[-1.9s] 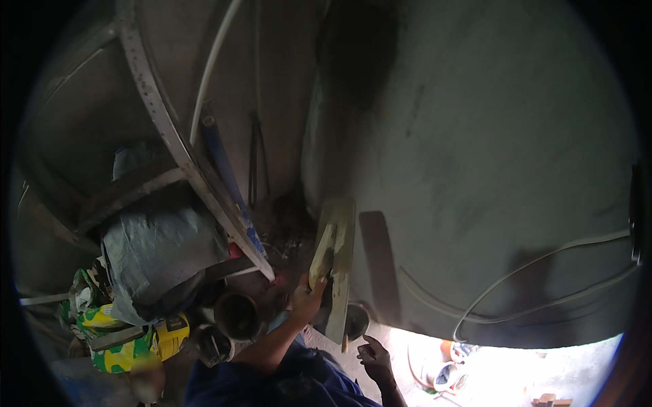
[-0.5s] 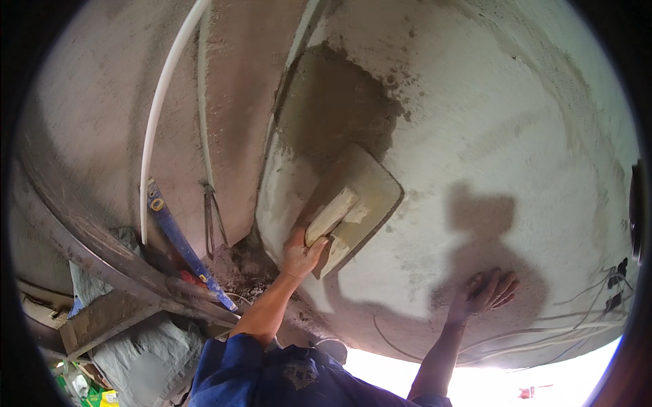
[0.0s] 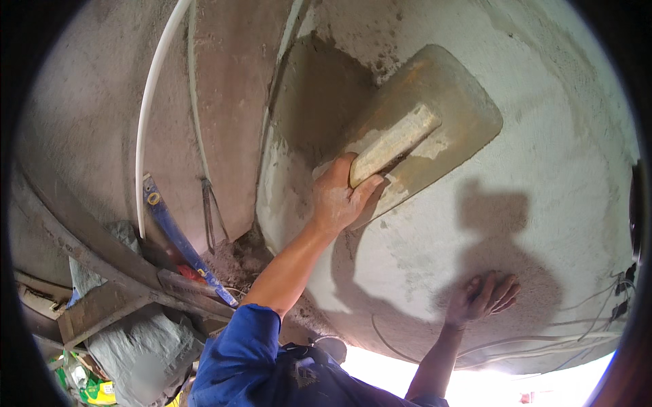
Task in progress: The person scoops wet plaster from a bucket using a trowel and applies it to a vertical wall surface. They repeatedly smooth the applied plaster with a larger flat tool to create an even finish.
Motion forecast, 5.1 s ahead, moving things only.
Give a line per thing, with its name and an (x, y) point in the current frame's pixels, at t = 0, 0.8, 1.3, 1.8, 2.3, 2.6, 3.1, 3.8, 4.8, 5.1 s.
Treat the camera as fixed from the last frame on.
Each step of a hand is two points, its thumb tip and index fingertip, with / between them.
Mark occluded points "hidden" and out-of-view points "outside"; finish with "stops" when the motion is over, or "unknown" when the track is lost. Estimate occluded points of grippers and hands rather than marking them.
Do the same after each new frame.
large flat plastering float with wooden handle: (413, 137) (310, 205) (310, 197) (400, 121) (337, 177) (379, 98) (314, 152) (367, 80) (290, 118) (313, 67)
left hand: (379, 181)/(358, 164) (304, 223)/(303, 223) (306, 219)/(300, 215) (359, 157)/(341, 147) (337, 202)/(324, 200) (358, 134)/(337, 131) (307, 166)/(299, 168) (355, 104)/(333, 104) (278, 139)/(268, 140) (294, 88)/(278, 93)
right hand: (479, 279)/(492, 270) (471, 285)/(474, 273) (492, 299)/(509, 289) (495, 289)/(509, 281) (493, 290)/(505, 281) (492, 293)/(505, 284) (495, 292)/(505, 283) (494, 293)/(506, 284) (499, 286)/(512, 289) (494, 298)/(510, 302)

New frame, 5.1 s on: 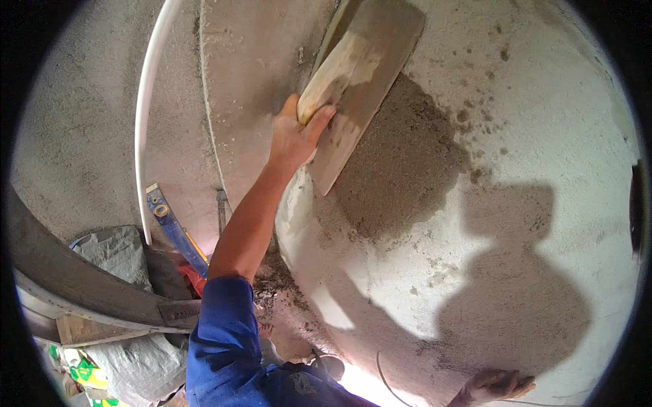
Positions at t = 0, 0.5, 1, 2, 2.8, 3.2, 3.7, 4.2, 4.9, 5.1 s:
large flat plastering float with wooden handle: (357, 83) (367, 60) (355, 162) (415, 153) (452, 128) (398, 149) (430, 148) (343, 99) (313, 237) (328, 257)
left hand: (331, 108)/(310, 110) (351, 75)/(322, 76) (334, 188)/(319, 183) (391, 194)/(364, 183) (425, 168)/(391, 140) (370, 192)/(348, 181) (397, 192)/(368, 170) (327, 124)/(311, 120) (313, 242)/(309, 244) (320, 258)/(320, 261)

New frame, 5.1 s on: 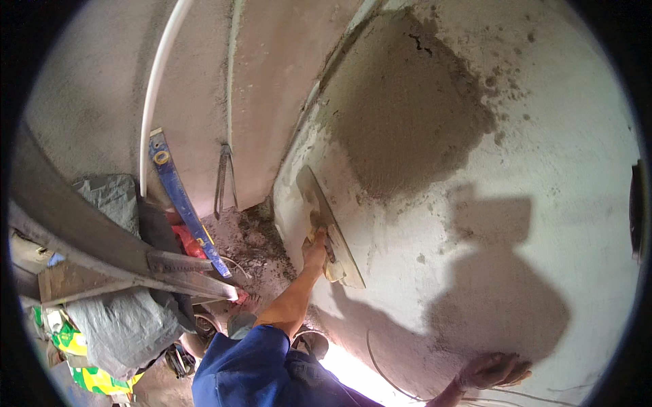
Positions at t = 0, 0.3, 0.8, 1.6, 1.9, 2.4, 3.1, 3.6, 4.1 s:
large flat plastering float with wooden handle: (328, 226) (337, 174) (360, 152) (361, 178) (368, 158) (380, 128) (402, 129) (515, 112) (383, 274)
left hand: (320, 225)/(318, 229) (331, 177)/(329, 181) (355, 151)/(347, 156) (356, 180)/(348, 183) (365, 159)/(353, 162) (379, 130)/(362, 135) (402, 129)/(380, 132) (508, 140)/(462, 116) (374, 306)/(360, 293)
right hand: (504, 359)/(519, 355) (503, 354)/(517, 352) (500, 353)/(513, 349) (496, 359)/(509, 352) (497, 358)/(509, 351) (495, 360)/(507, 355) (497, 358)/(509, 351) (501, 355)/(514, 350) (394, 347)/(397, 331)

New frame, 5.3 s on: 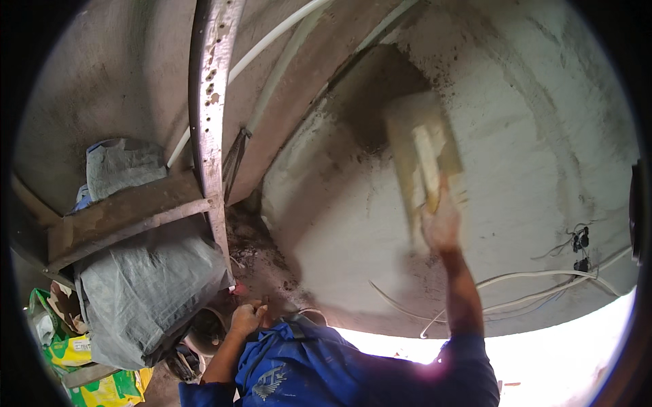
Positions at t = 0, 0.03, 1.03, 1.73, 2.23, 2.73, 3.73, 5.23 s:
large flat plastering float with wooden handle: (428, 163) (436, 157) (434, 91) (431, 103) (418, 94) (432, 76) (375, 177) (465, 115)
left hand: (266, 306)/(260, 303) (264, 307)/(258, 304) (241, 321)/(236, 321) (236, 335)/(233, 338) (231, 337)/(229, 342) (229, 336)/(227, 339) (235, 348)/(234, 353) (228, 340)/(227, 341)
right hand: (425, 204)/(437, 179) (435, 195)/(448, 169) (441, 106)/(440, 76) (447, 122)/(438, 89) (421, 101)/(416, 75) (431, 89)/(431, 63) (373, 184)/(361, 168) (470, 138)/(473, 106)

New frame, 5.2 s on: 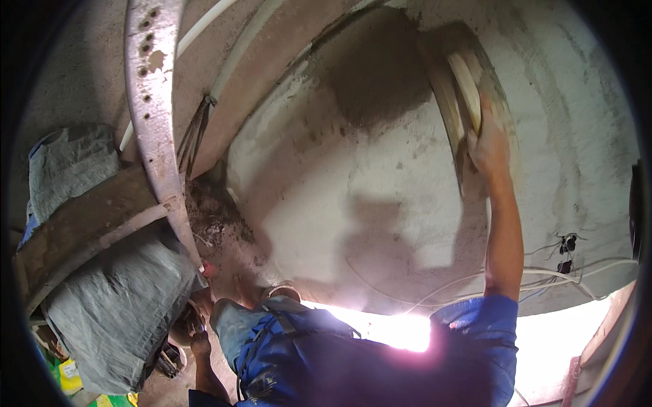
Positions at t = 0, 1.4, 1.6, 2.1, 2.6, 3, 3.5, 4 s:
large flat plastering float with wooden handle: (471, 104) (416, 117) (378, 159) (412, 93) (424, 80) (480, 72) (281, 218) (281, 274)
left hand: (204, 332)/(203, 333) (196, 324)/(190, 315) (196, 324)/(189, 313) (203, 325)/(199, 315) (198, 330)/(197, 330) (195, 321)/(191, 319) (218, 290)/(218, 293) (277, 266)/(280, 270)
right hand: (473, 130)/(482, 96) (420, 141)/(413, 109) (378, 171)/(364, 149) (405, 98)/(397, 77) (426, 93)/(421, 61) (461, 56)/(470, 38) (298, 230)/(305, 203) (286, 290)/(282, 273)

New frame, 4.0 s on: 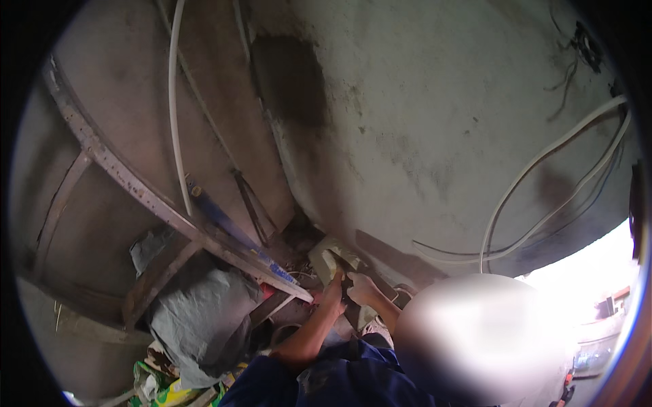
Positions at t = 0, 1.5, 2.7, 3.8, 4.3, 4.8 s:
large flat plastering float with wooden handle: (346, 275) (353, 306) (355, 326) (339, 326) (345, 315) (353, 319)
small metal trowel: hidden (395, 318) (410, 319) (380, 313) (375, 322) (384, 290)
left hand: (340, 269)/(349, 273) (353, 306)/(346, 307) (349, 332)/(344, 327) (328, 329)/(333, 328) (334, 316)/(336, 315) (344, 324)/(343, 320)
right hand: (351, 288)/(348, 274) (398, 326)/(403, 331) (417, 337)/(417, 335) (361, 324)/(362, 324) (377, 335)/(378, 331) (388, 310)/(387, 309)

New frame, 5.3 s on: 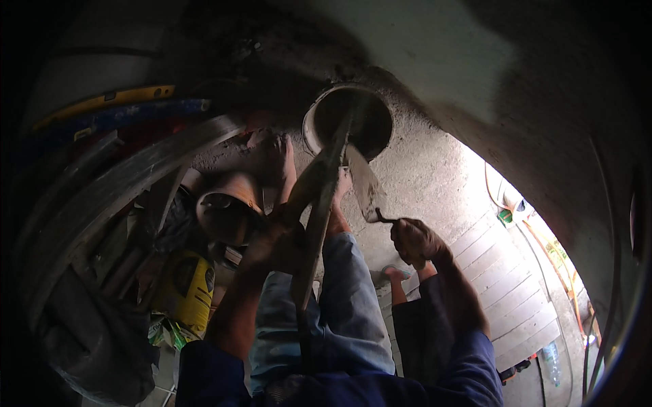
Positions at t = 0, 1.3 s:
large flat plastering float with wooden handle: (318, 209) (305, 209)
small metal trowel: (367, 191) (385, 139)
right hand: (400, 219)/(395, 238) (397, 191)/(401, 174)

